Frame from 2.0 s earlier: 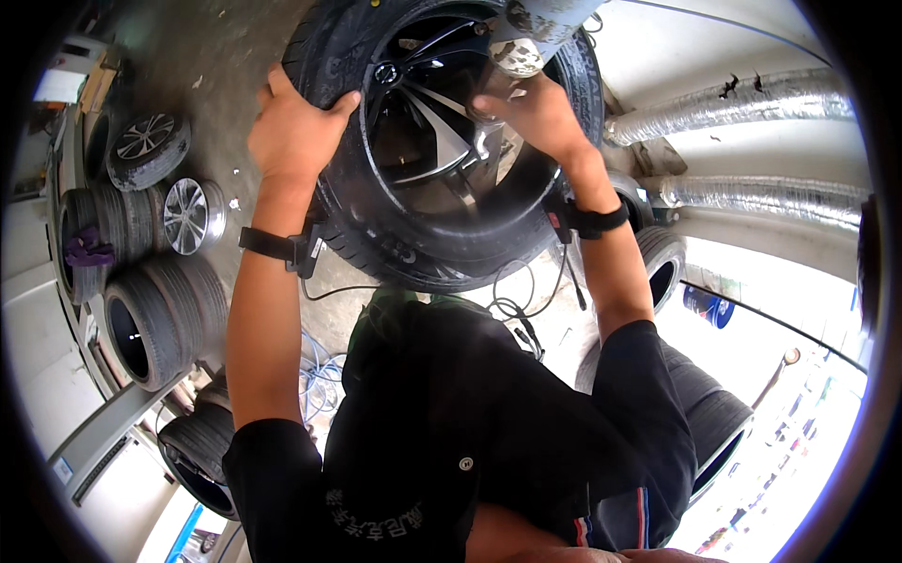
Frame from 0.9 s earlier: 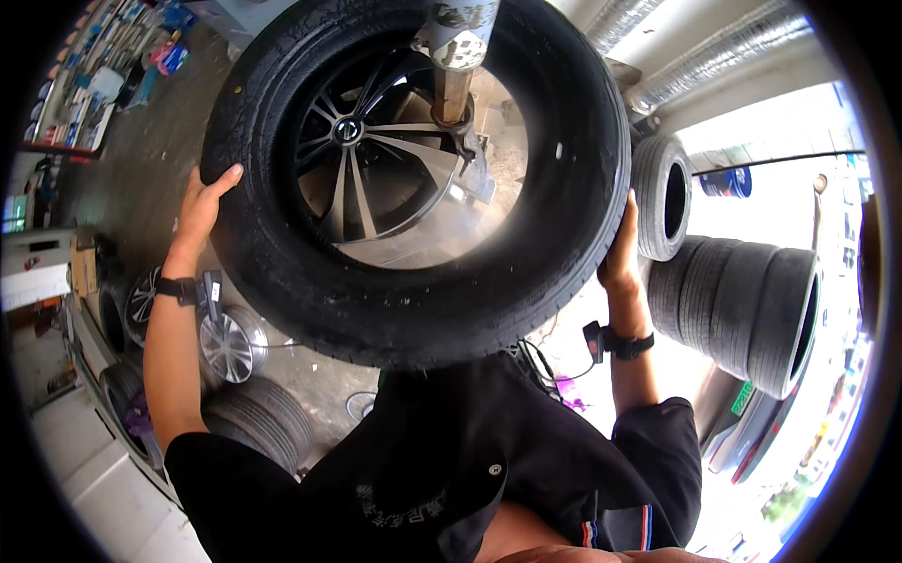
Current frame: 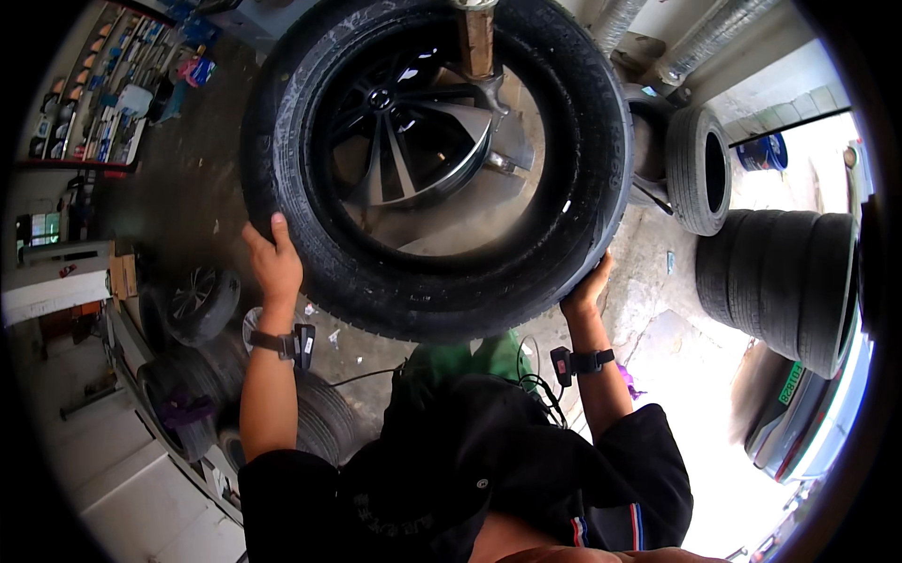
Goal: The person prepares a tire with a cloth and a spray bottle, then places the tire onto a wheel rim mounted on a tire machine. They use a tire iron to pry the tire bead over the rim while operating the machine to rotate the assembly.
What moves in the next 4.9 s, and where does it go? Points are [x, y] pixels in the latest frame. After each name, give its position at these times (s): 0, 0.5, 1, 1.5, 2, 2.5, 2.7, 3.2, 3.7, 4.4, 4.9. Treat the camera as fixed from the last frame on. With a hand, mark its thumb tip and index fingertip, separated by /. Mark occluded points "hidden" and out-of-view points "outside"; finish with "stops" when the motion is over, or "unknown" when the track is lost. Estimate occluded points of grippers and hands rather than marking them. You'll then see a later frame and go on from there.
black rubber tire: [435, 155] [423, 148] [413, 146] [386, 118] [398, 116] [394, 113] [399, 117] [397, 122] [390, 114] [384, 115] [383, 119]
left hand: [277, 216]/[255, 217] [269, 198]/[238, 201] [266, 193]/[239, 198] [235, 130]/[212, 131] [263, 188]/[226, 195] [261, 186]/[231, 195] [258, 190]/[231, 200] [262, 207]/[246, 230] [264, 200]/[249, 215] [251, 156]/[237, 165] [269, 171]/[249, 180]
right hand: [607, 247]/[581, 228] [568, 250]/[545, 233] [618, 103]/[611, 103] [577, 138]/[581, 141] [568, 94]/[583, 100] [566, 84]/[585, 92] [563, 84]/[578, 94] [561, 82]/[572, 95] [569, 94]/[581, 102] [575, 114]/[583, 133] [566, 155]/[573, 173]

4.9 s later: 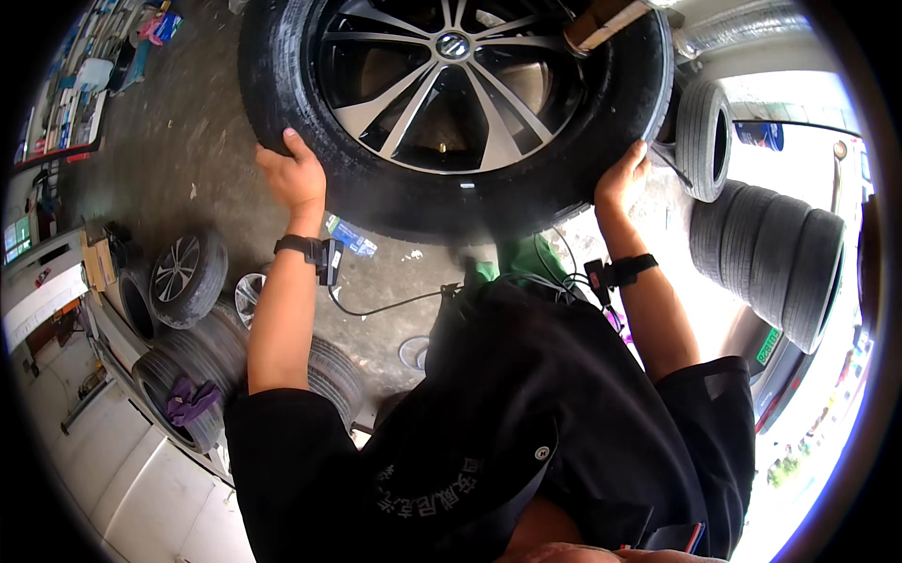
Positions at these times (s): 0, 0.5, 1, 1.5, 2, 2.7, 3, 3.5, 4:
black rubber tire: [454, 70] [454, 67] [441, 63] [457, 65] [463, 57] [449, 53] [470, 54] [458, 59] [461, 64]
left hand: [292, 128]/[259, 140] [277, 91]/[254, 101] [261, 56]/[251, 72] [279, 105]/[269, 117] [275, 60]/[268, 80] [275, 195]/[286, 206] [352, 364]/[362, 363] [342, 351]/[352, 346] [345, 349]/[358, 347]
right hand: [641, 140]/[633, 151] [650, 130]/[644, 133] [642, 124]/[652, 132] [615, 161]/[630, 170] [650, 84]/[673, 101] [600, 123]/[629, 141] [630, 153]/[629, 156] [630, 136]/[630, 135] [602, 121]/[623, 127]

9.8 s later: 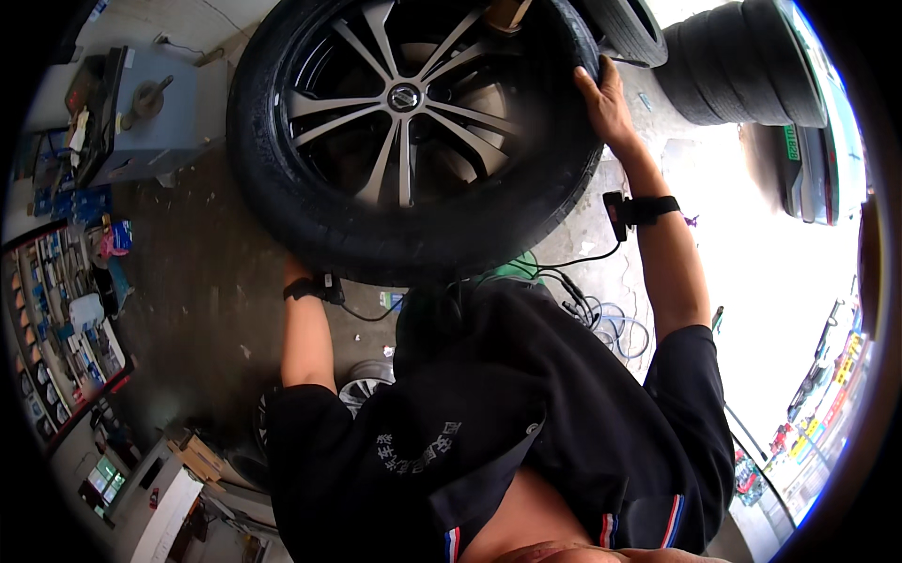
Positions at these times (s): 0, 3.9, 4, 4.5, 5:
right hand: [576, 69]/[602, 53] [606, 70]/[599, 57] stops

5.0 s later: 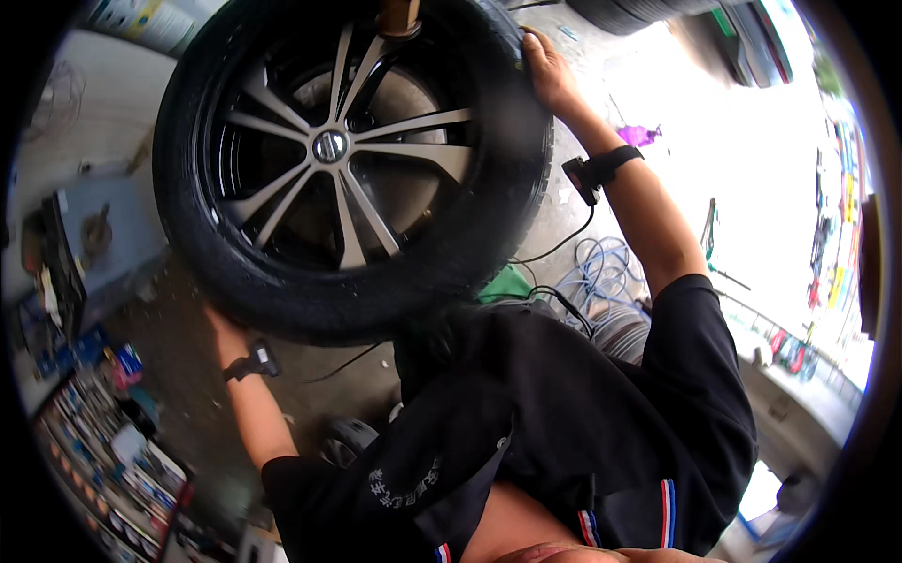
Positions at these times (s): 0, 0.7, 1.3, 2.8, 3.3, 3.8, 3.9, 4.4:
right hand: [528, 36]/[525, 28] [488, 48]/[521, 40] [467, 29]/[512, 27] [464, 17]/[494, 19] [469, 13]/[488, 20] [492, 87]/[519, 63] [495, 96]/[522, 74] [519, 136]/[518, 119]

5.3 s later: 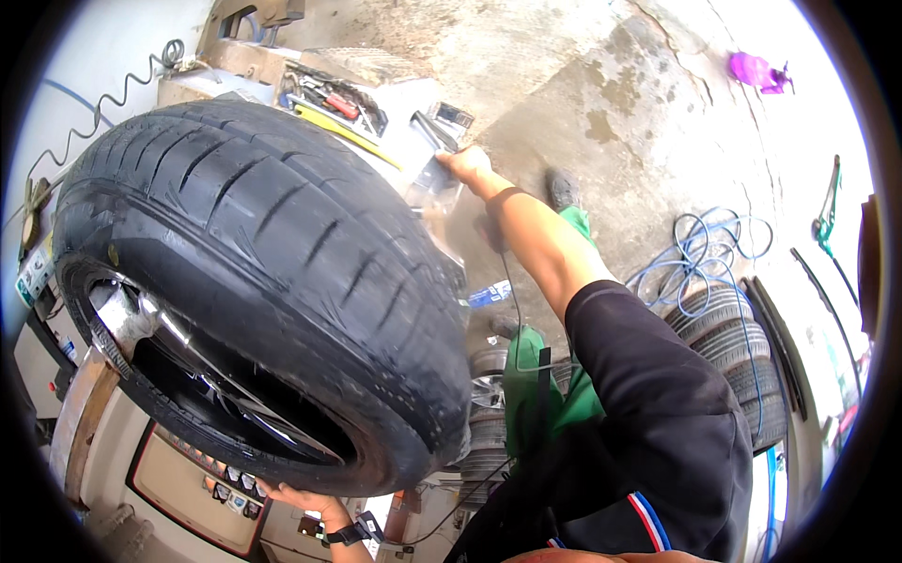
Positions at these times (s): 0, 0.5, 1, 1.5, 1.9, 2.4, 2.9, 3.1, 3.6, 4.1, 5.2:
black rubber tire: [265, 296] [296, 297] [258, 335] [245, 384] stops
long steel tire iron: [431, 134] [480, 181] [607, 330] outside [390, 544] [325, 523] [240, 508] [243, 539] [249, 543] [267, 557] [441, 459]
left hand: [282, 485]/[258, 473] [290, 476]/[268, 469] [286, 458]/[262, 462] outside outside [303, 535]/[310, 537] outside outside outside outside [494, 515]/[497, 519]
right hand: [437, 153]/[451, 161] [479, 180]/[485, 196] [650, 356]/[664, 371] outside/[636, 558] outside/[534, 549] [458, 498]/[466, 491] [359, 439]/[340, 432] [321, 459]/[312, 439] [291, 452]/[305, 450] [288, 482]/[300, 475] [296, 484]/[283, 480]

